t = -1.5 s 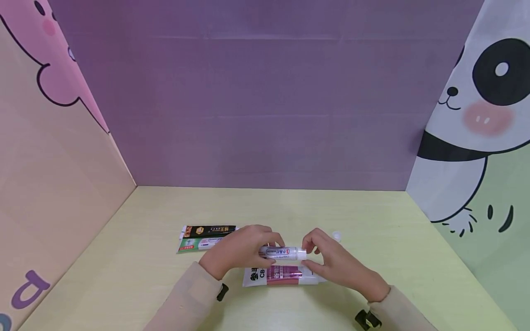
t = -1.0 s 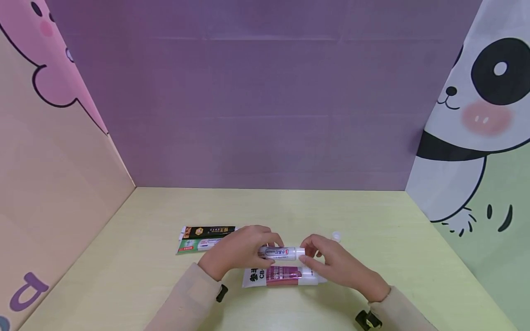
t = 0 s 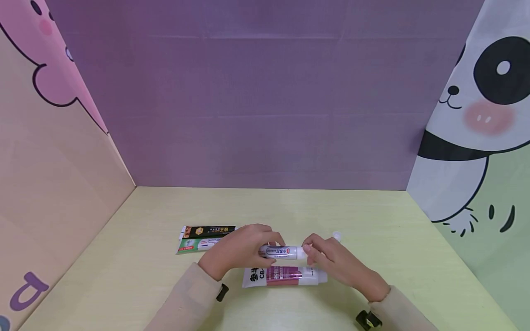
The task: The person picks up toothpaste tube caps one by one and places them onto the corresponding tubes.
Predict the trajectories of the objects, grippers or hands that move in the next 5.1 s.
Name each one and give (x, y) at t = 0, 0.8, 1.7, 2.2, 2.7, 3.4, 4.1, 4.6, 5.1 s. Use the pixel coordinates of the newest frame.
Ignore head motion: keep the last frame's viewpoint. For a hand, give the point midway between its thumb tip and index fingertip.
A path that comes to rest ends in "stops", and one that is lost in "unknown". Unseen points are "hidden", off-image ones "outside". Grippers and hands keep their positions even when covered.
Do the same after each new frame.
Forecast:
white toothpaste cap: (301, 253) (302, 254) (302, 254) (302, 255) (302, 254) (303, 253) (306, 249) (313, 248) (316, 250)
left hand: (271, 252) (271, 252) (272, 253) (272, 253) (271, 252) (272, 252) (271, 250) (257, 248) (255, 248)

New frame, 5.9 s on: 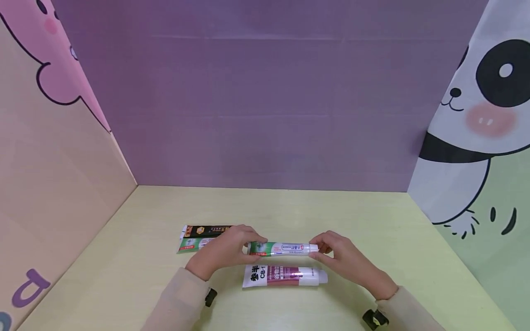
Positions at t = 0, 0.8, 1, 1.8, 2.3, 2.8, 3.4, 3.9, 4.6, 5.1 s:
white toothpaste cap: (314, 249) (311, 255) (311, 256) stops
green and white toothpaste tube: (201, 244) (201, 244) (201, 244) (201, 244) (201, 244) (201, 244) (201, 244) (201, 244) (215, 241) (214, 242)
left hand: (256, 248) (258, 251) (258, 251) (256, 253) (255, 254) (255, 255) (246, 247) (230, 241) (216, 243) (215, 244)
right hand: (302, 250) (300, 254) (300, 255) (299, 256) (299, 256) (299, 257) (305, 252) (314, 247) (324, 247) (329, 248)

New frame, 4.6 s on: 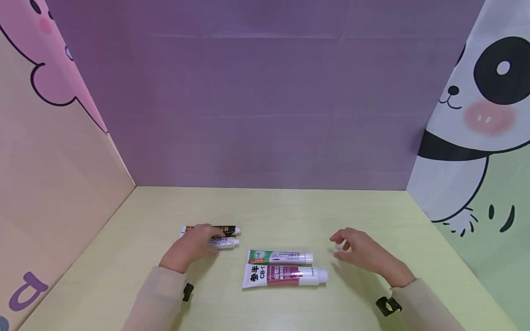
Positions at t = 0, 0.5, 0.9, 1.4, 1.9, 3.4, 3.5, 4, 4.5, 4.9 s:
green and white toothpaste tube: (214, 243) (213, 244) (213, 245) (213, 245) (212, 243) (243, 240) (246, 242) (259, 249) (269, 254) (272, 257)
white toothpaste cap: (339, 247) (338, 247) (338, 248) (337, 250) (336, 249) (325, 247) (324, 248) (315, 250) (307, 251) (305, 252)
left hand: (216, 244) (214, 245) (214, 245) (214, 245) (215, 244) (248, 240) (250, 241) (263, 246) (272, 250) (273, 252)
right hand: (324, 247) (329, 247) (328, 249) (327, 249) (325, 247) (316, 248) (315, 248) (306, 250) (299, 252) (297, 252)

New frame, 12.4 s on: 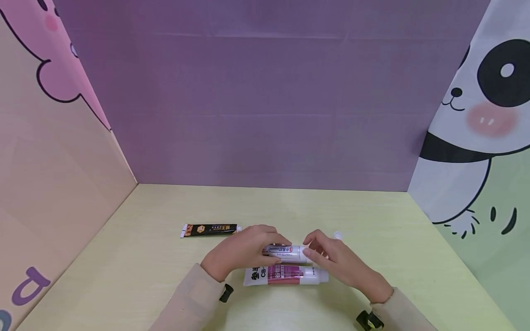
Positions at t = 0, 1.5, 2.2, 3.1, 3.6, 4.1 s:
green and white toothpaste tube: (273, 251) (273, 251) (275, 251) (274, 251) (278, 248) (283, 247)
white toothpaste cap: (304, 253) (304, 253) (305, 253) (305, 252) (311, 249) (321, 249)
left hand: (276, 252) (276, 252) (278, 253) (278, 252) (272, 247) (258, 247)
right hand: (298, 247) (297, 253) (297, 252) (293, 253) (299, 249) (310, 249)

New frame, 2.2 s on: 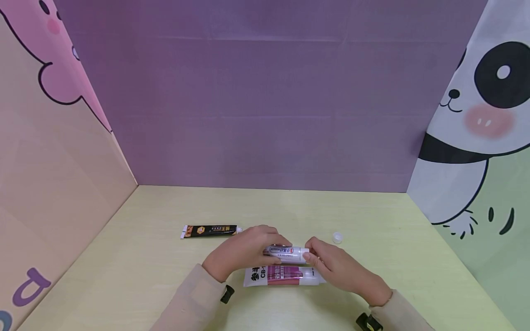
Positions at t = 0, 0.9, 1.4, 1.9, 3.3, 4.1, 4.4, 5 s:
green and white toothpaste tube: (274, 252) (274, 251) (277, 248) (283, 247) (280, 236) (280, 242) stops
white toothpaste cap: (305, 254) (305, 253) (310, 249) (321, 249) (311, 237) (310, 245) stops
left hand: (277, 254) (277, 253) (271, 248) (257, 248) (256, 236) (258, 240) stops
right hand: (297, 252) (293, 254) (298, 250) (309, 250) (299, 237) (298, 245) stops

